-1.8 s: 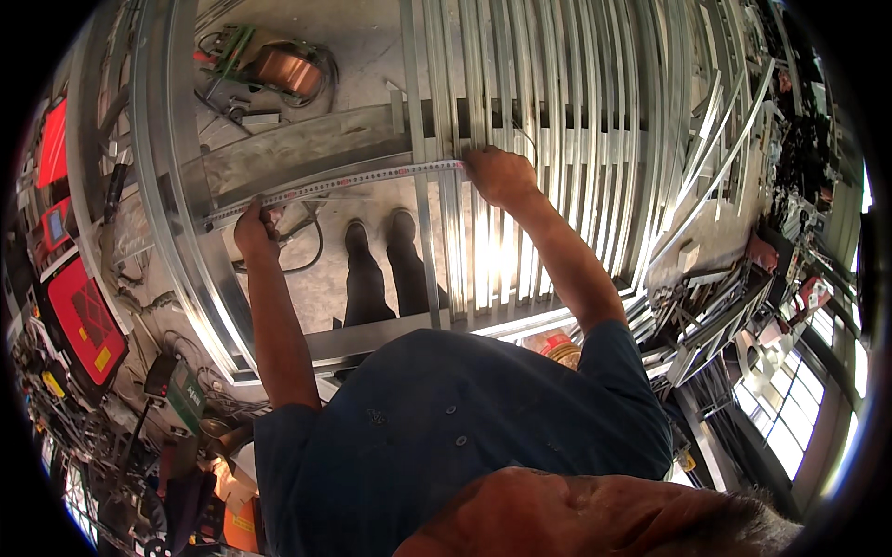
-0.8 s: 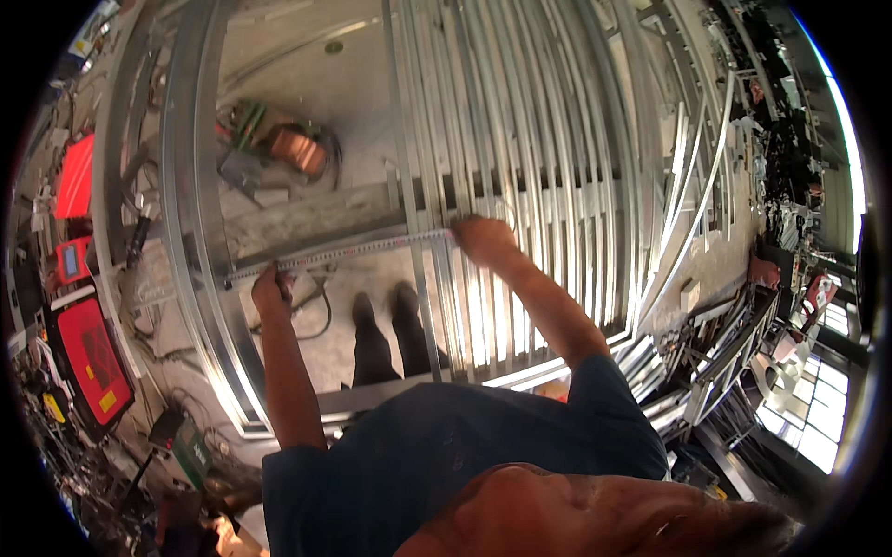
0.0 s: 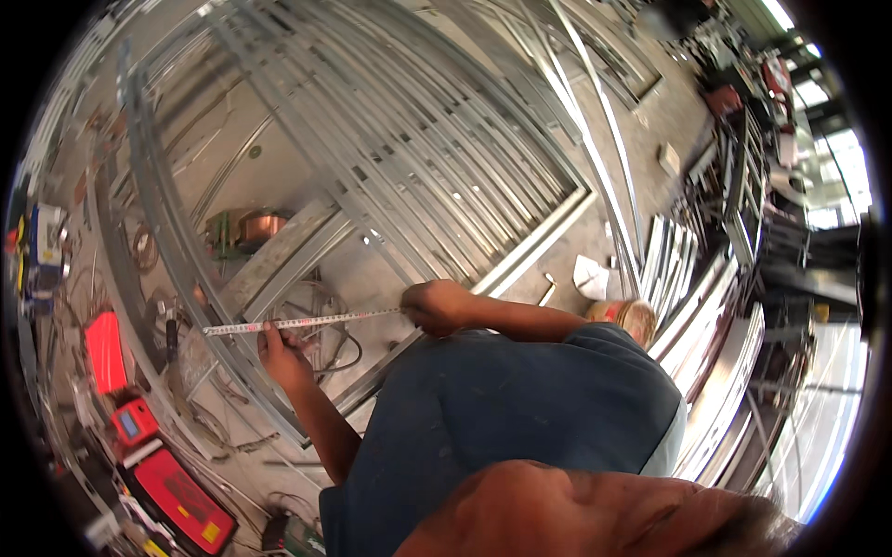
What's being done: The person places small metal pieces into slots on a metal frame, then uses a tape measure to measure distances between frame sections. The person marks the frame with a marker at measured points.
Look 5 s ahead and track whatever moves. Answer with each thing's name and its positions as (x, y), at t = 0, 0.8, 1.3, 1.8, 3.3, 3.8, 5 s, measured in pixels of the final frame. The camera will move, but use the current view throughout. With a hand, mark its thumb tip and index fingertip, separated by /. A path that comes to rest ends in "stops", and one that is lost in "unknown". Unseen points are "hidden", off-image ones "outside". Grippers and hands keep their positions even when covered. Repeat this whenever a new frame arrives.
tape measure: (318, 320) (465, 179) (455, 178) stops
left hand: (263, 324)/(276, 327) (411, 262)/(411, 249) (397, 233)/(397, 222) (400, 229)/(399, 218) stops
right hand: (409, 312)/(409, 308) (452, 195)/(442, 204) (480, 159)/(479, 174) (483, 158)/(484, 172) (488, 160)/(487, 171) (489, 159)/(488, 170) (490, 169)/(490, 177)

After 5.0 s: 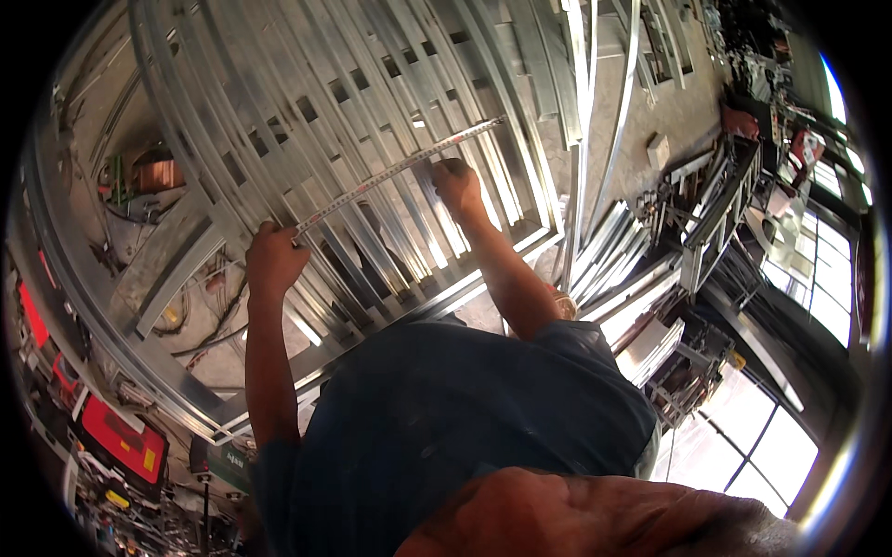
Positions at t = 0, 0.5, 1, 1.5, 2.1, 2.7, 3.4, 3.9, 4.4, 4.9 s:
right hand: (437, 166)/(435, 169) (469, 183)/(500, 161) (476, 185)/(495, 165) (432, 214)/(436, 188) (396, 241)/(394, 212) (372, 265)/(367, 233) (333, 324)/(313, 292) stops

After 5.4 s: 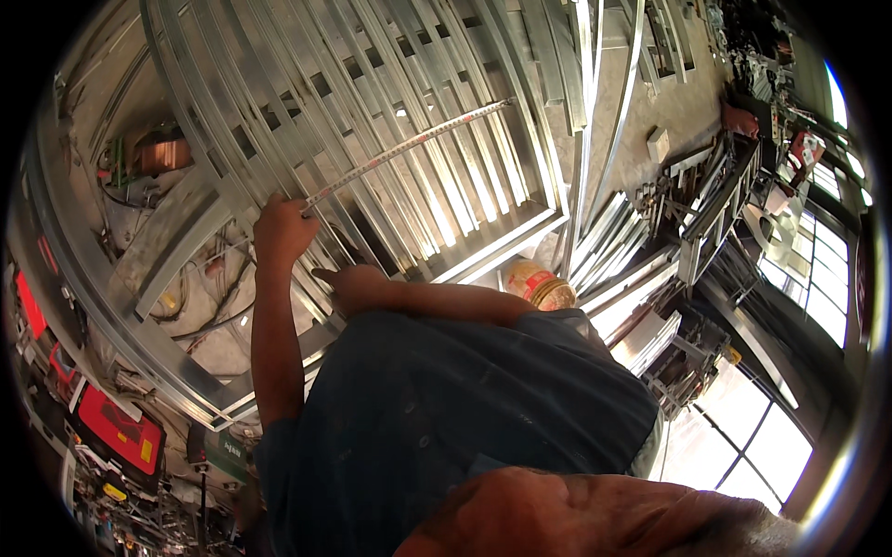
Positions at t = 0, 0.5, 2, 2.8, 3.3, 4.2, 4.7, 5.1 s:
right hand: (338, 300)/(317, 270) (499, 167)/(514, 147) (409, 221)/(403, 193) (388, 252)/(379, 216) (388, 252)/(381, 216) (388, 249)/(382, 215) (387, 247)/(382, 216) (378, 239)/(380, 211)

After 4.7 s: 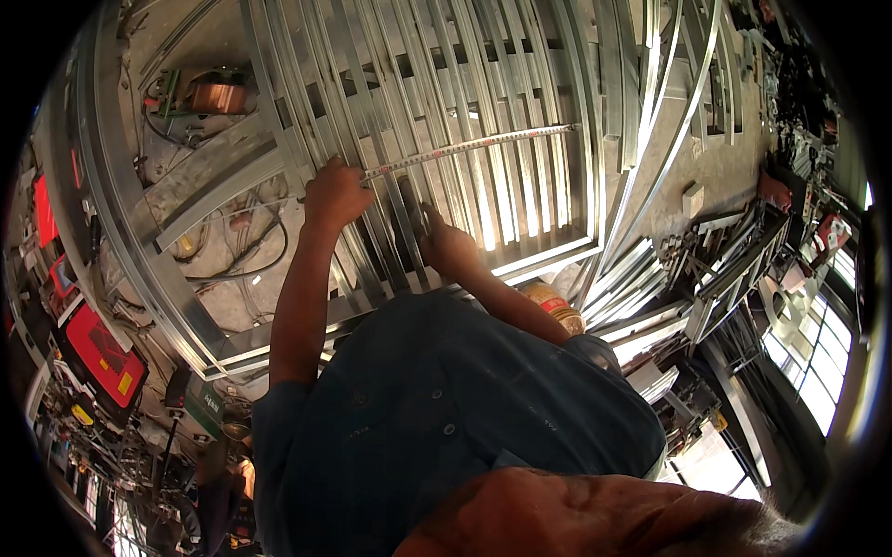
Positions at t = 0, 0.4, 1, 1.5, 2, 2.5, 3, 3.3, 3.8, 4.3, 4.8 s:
tape measure: (450, 149) (450, 147) (458, 165) (457, 227) (358, 280) (346, 282) (335, 291) (332, 281) (321, 302) (318, 306) (316, 317)
left hand: (361, 190)/(357, 182) (366, 188)/(355, 177) (364, 233)/(363, 216) (367, 308)/(371, 283) (315, 347)/(321, 326) (318, 349)/(323, 326) (330, 345)/(313, 307) (325, 336)/(301, 297) (325, 326)/(306, 288) (315, 318)/(303, 284) (317, 327)/(307, 295)
right hand: (428, 238)/(430, 206) (421, 228)/(428, 202) (430, 207)/(427, 189) (389, 261)/(380, 265) (330, 305)/(326, 305) (327, 304)/(324, 304) (326, 312)/(325, 298) (323, 302)/(319, 292) (325, 298)/(326, 287) (317, 313)/(336, 305) (320, 331)/(344, 311)

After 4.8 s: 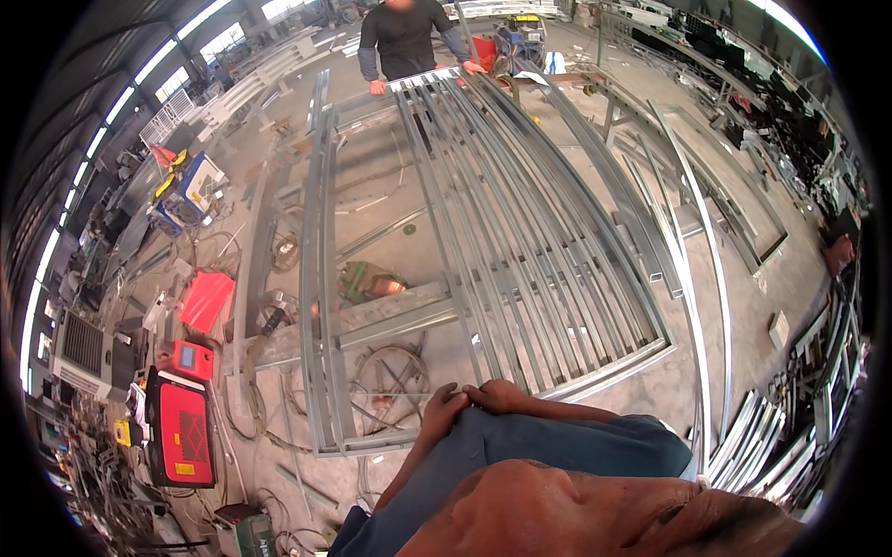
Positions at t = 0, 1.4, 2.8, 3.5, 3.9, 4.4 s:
tape measure: (461, 394) (519, 354) (500, 290) stops
left hand: (462, 395)/(456, 385) (381, 421)/(384, 418) (404, 318)/(409, 314) stops
right hand: (465, 392)/(482, 402) (640, 273)/(635, 284) (597, 259)/(598, 266) stops

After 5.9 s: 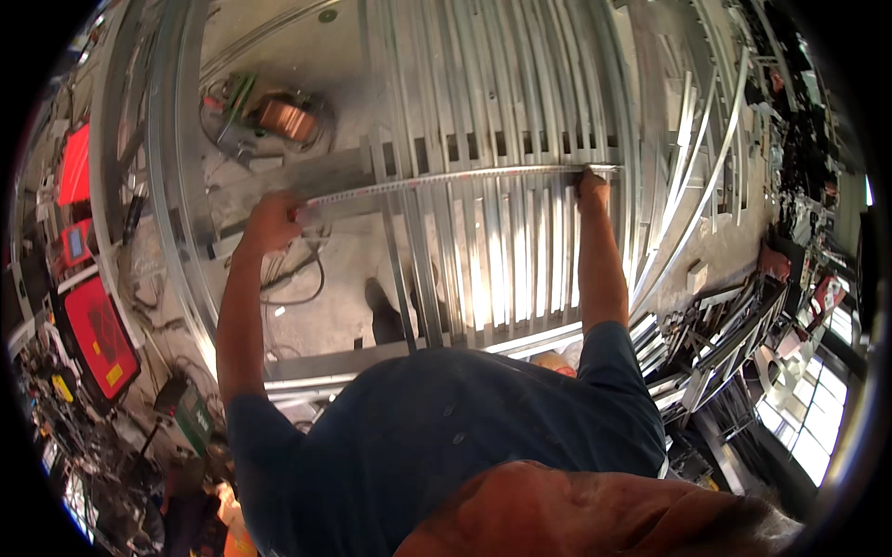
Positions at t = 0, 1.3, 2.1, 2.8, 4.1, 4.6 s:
tape measure: (446, 177) (462, 159) (461, 158) (451, 162) (458, 167) (458, 168)
left hand: (295, 226)/(302, 211) (286, 212)/(299, 196) (289, 208)/(302, 193) (293, 210)/(303, 196) (307, 213)/(313, 199) (301, 213)/(311, 197)
right hand: (585, 166)/(577, 179) (576, 246)/(580, 253) (533, 273)/(535, 276) (509, 283)/(512, 284) (442, 309)/(448, 309) (424, 314)/(432, 313)

